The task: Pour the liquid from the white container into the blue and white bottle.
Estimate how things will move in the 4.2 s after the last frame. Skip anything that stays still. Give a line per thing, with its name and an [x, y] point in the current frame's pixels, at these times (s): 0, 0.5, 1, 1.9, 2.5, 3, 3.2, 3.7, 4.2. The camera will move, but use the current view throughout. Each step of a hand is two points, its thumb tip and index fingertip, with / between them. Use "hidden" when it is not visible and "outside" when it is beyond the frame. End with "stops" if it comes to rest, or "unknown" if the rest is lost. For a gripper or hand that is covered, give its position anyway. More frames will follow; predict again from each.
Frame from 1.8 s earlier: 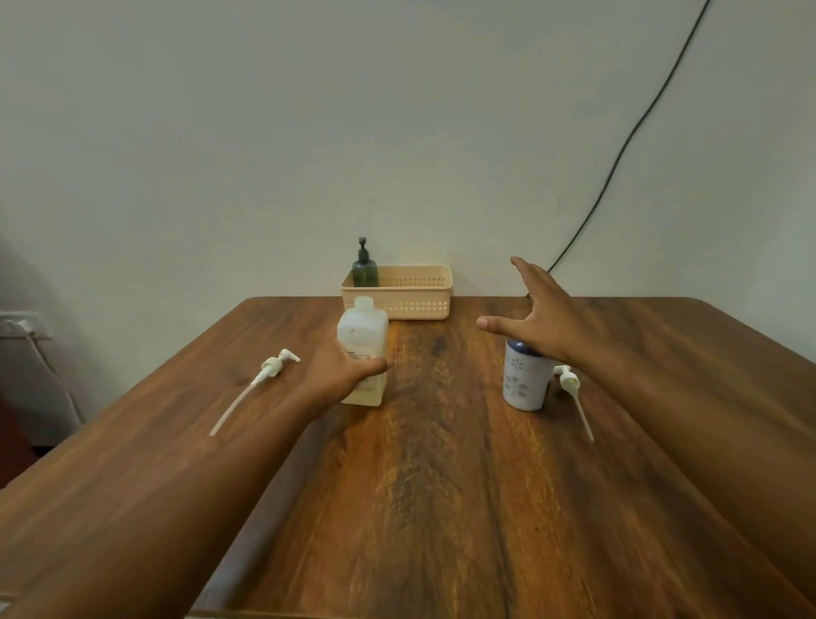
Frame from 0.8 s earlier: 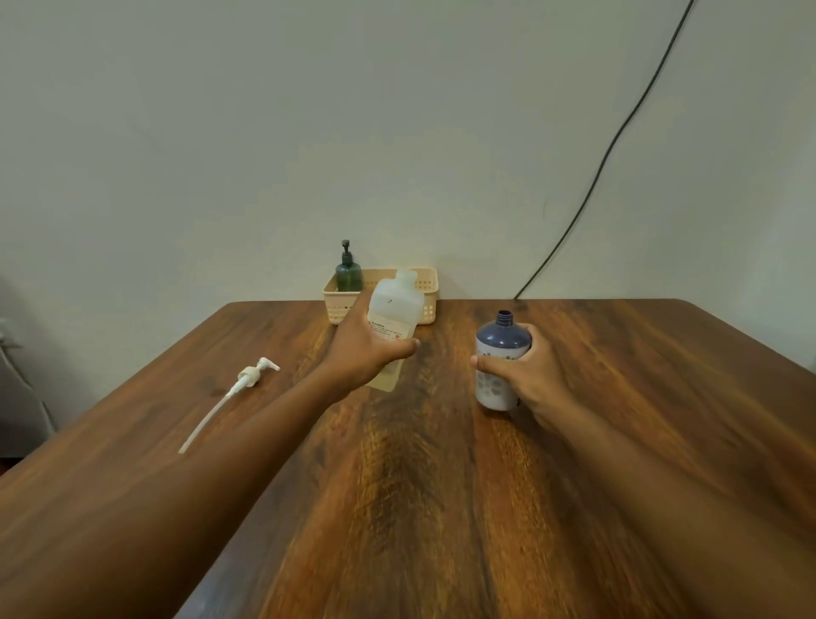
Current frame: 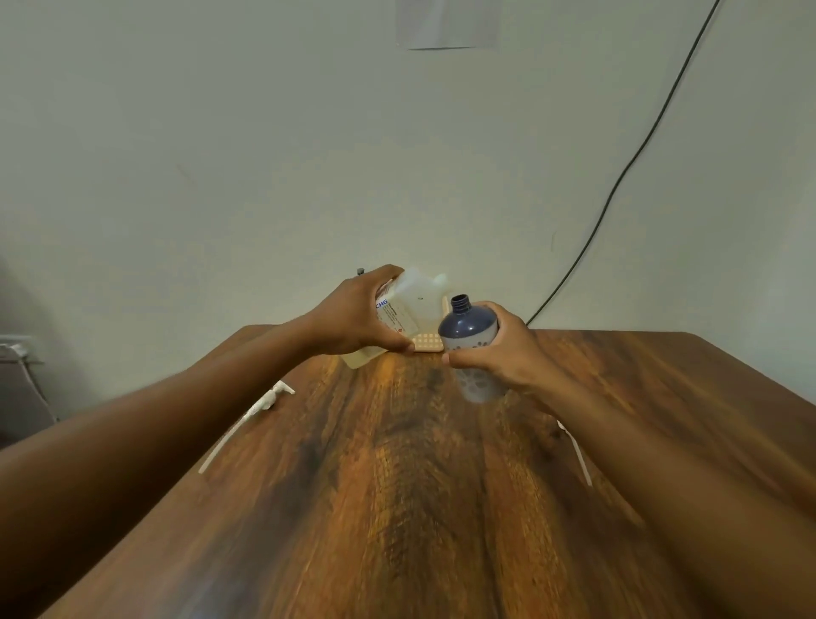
translucent white rectangular container: [394, 319] [391, 318] [386, 313] [378, 295] [377, 289] [382, 283] [384, 280] stops
left hand: [413, 340]/[407, 278] [405, 343]/[404, 278] [394, 340]/[402, 269] [382, 327]/[404, 262] [381, 320]/[405, 258] [384, 317]/[410, 257] [384, 314]/[411, 252] [387, 309]/[415, 250] [386, 308]/[416, 250]
right hand: [444, 359]/[462, 315] [442, 358]/[463, 318] [440, 359]/[460, 316] [430, 355]/[453, 311] [427, 351]/[450, 311] [430, 350]/[455, 309] stops

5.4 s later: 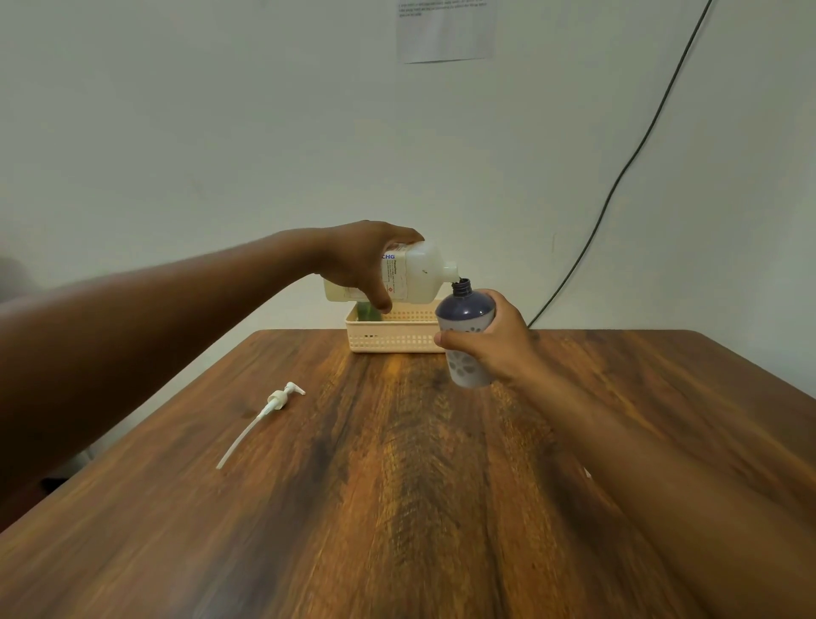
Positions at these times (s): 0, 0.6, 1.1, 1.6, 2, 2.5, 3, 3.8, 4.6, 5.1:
translucent white rectangular container: [389, 272] [390, 266] [388, 258] [384, 257] [383, 257] [383, 254] [380, 253] [380, 275] [345, 332] [304, 366]
blue and white bottle: [468, 334] [470, 330] [469, 323] [465, 324] [465, 325] [463, 323] [462, 323] [458, 331] [458, 344] [447, 353]
left hand: [391, 306]/[422, 248] [392, 300]/[423, 244] [389, 293]/[421, 237] [383, 292]/[418, 236] [383, 291]/[418, 237] [381, 289]/[418, 233] [379, 288]/[414, 233] [385, 307]/[409, 255] [371, 344]/[364, 296] [329, 379]/[315, 335]
right hand: [433, 338]/[462, 298] [435, 334]/[466, 297] [434, 329]/[463, 288] [429, 328]/[458, 286] [430, 328]/[460, 287] [430, 326]/[459, 284] [427, 325]/[456, 285] [426, 331]/[453, 293] [423, 343]/[454, 310] [416, 353]/[444, 319]

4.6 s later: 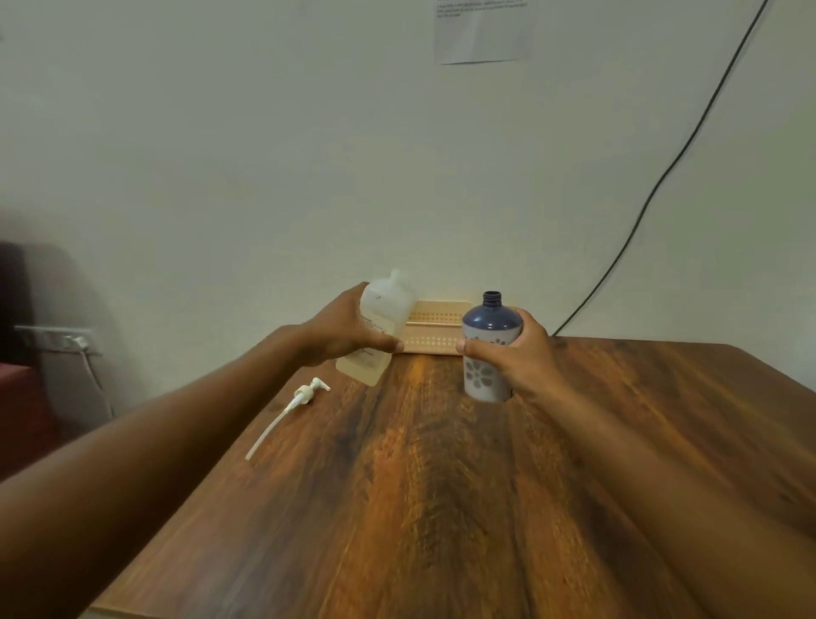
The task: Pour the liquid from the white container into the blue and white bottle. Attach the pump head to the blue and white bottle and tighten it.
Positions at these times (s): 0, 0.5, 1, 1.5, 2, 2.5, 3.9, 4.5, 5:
translucent white rectangular container: [377, 331] [332, 363] [320, 387] [336, 379] stops
blue and white bottle: [490, 348] [478, 357] [467, 363] [493, 369] [607, 382] [726, 416] [530, 383] [462, 377] [465, 377]
white pump head with short tube: [598, 429] [598, 429] [598, 429] [598, 429] [598, 429] [598, 429] [457, 334] [442, 230] [457, 233]
left hand: [402, 344]/[396, 296] [357, 377]/[345, 333] [341, 402]/[321, 364] [361, 329]/[317, 282] [515, 367]/[490, 300] [620, 422]/[597, 365] [473, 326]/[466, 301] [453, 218]/[443, 189] [469, 218]/[459, 189]
right hand: [455, 345]/[486, 313] [447, 356]/[476, 322] [438, 361]/[467, 328] [462, 365]/[494, 335] [571, 375]/[605, 343] [685, 406]/[719, 372] [502, 377]/[524, 349] [429, 373]/[460, 340] [434, 372]/[464, 338]

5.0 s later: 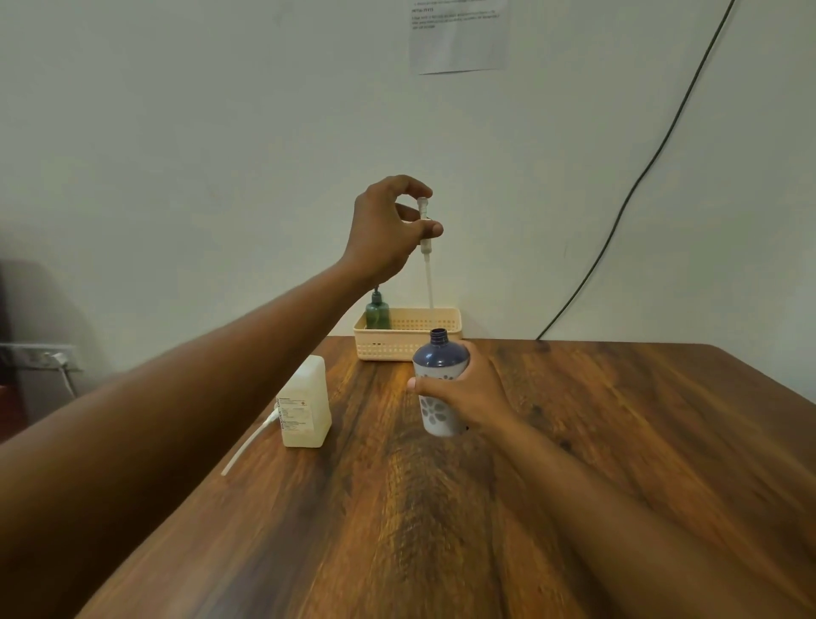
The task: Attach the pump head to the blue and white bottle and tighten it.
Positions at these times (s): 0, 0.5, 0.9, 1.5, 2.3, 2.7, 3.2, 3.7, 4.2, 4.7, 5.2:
blue and white bottle: [441, 385] [443, 376] [446, 377] [448, 365] [448, 366] [453, 366] [454, 367] [452, 380] [442, 373] [429, 357] [416, 324]
white pump head with short tube: [426, 243] [439, 284] [442, 303] [449, 301] [444, 301] [449, 300] [452, 300] [450, 309] [442, 303] [431, 290] [418, 270]
left hand: [438, 227]/[428, 198] [452, 273]/[443, 242] [454, 298]/[446, 267] [457, 313]/[438, 270] [466, 309]/[441, 298] [466, 308]/[445, 298] [463, 310]/[448, 306] [460, 322]/[445, 320] [443, 312]/[448, 308] [419, 301]/[443, 288] [369, 254]/[369, 236]
right hand: [409, 381]/[440, 346] [410, 372]/[440, 337] [412, 370]/[443, 338] [416, 352]/[450, 323] [414, 357]/[447, 324] [419, 359]/[449, 325] [420, 359]/[453, 327] [425, 376]/[446, 336] [445, 380]/[451, 336] [436, 384]/[424, 344] [399, 338]/[422, 305]

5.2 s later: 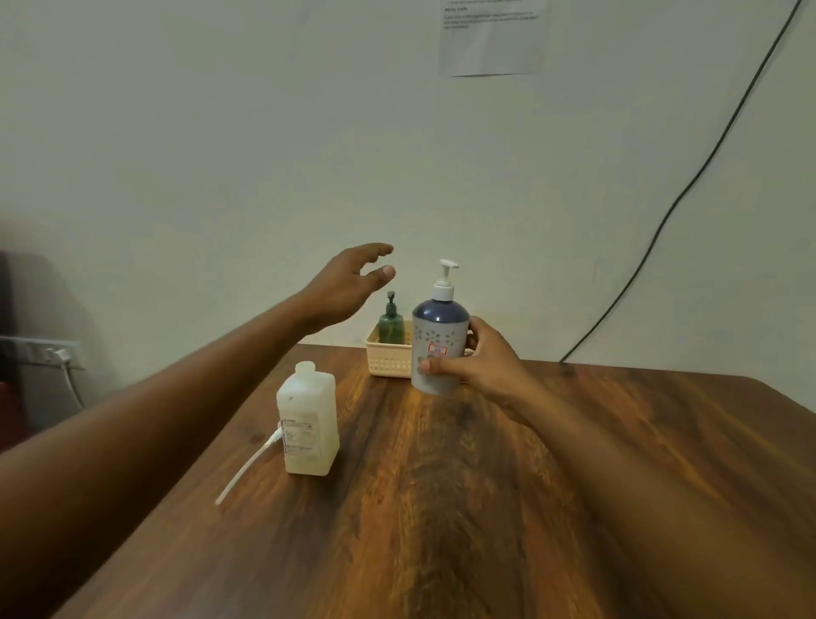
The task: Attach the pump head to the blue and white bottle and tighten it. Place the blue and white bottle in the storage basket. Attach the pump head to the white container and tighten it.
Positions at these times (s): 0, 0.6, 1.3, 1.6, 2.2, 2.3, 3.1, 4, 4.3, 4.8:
translucent white rectangular container: [309, 421] [309, 421] [309, 421] [309, 421] [309, 421] [309, 421] [309, 421] [382, 412] [427, 410] [475, 416]
blue and white bottle: [439, 345] [418, 297] [413, 327] stops
white pump head with short tube: [444, 285] [423, 256] [418, 296] [419, 303] stops
white pump head with long tube: [269, 443] [269, 443] [269, 443] [269, 443] [269, 443] [269, 443] [269, 443] [276, 432] [320, 411] [398, 320]
left hand: [391, 265]/[391, 245] [359, 296]/[356, 272] [353, 318]/[351, 298] [355, 324]/[354, 304] [335, 333]/[329, 304] [331, 333]/[324, 304] [270, 358]/[266, 314] [313, 414]/[306, 399] [326, 411]/[322, 397] [405, 309]/[417, 279]
right hand: [420, 360]/[445, 323] [401, 307]/[428, 278] [399, 333]/[421, 315] [402, 339]/[422, 322] [393, 326]/[426, 297] [385, 325]/[419, 292] [274, 427]/[340, 345] [360, 416]/[384, 375] [409, 416]/[430, 373] [457, 421]/[483, 377]

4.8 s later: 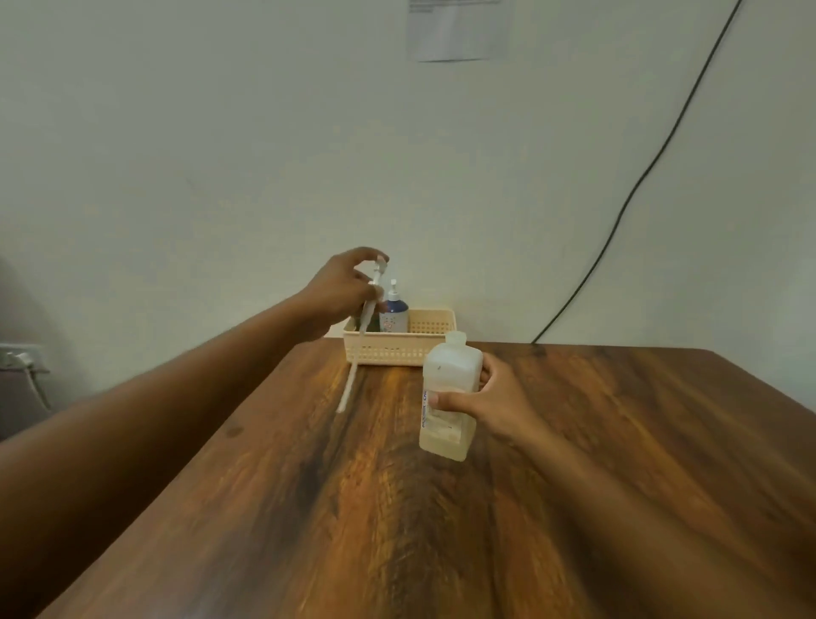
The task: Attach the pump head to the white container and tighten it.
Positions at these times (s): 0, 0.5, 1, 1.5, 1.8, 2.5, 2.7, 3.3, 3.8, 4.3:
translucent white rectangular container: [450, 398] [455, 414] [457, 396] [463, 376] [459, 373] [458, 371] [460, 368] [454, 372] [458, 381] [456, 400]
white pump head with long tube: [370, 306] [440, 199] [460, 249] [473, 279] [467, 276] [467, 273] [470, 275] [470, 277] [471, 283] [470, 292]
left hand: [377, 296]/[388, 266] [439, 174]/[431, 126] [460, 224]/[456, 178] [481, 288]/[466, 239] [474, 285]/[457, 242] [474, 282]/[462, 280] [463, 281]/[478, 276] [464, 269]/[473, 275] [465, 290]/[474, 286] [481, 305]/[478, 307]
right hand: [431, 403]/[456, 360] [431, 420]/[460, 369] [432, 397]/[461, 346] [440, 372]/[463, 331] [438, 367]/[461, 329] [437, 364]/[463, 327] [437, 359]/[465, 322] [433, 360]/[460, 323] [440, 374]/[459, 333] [450, 397]/[450, 351]

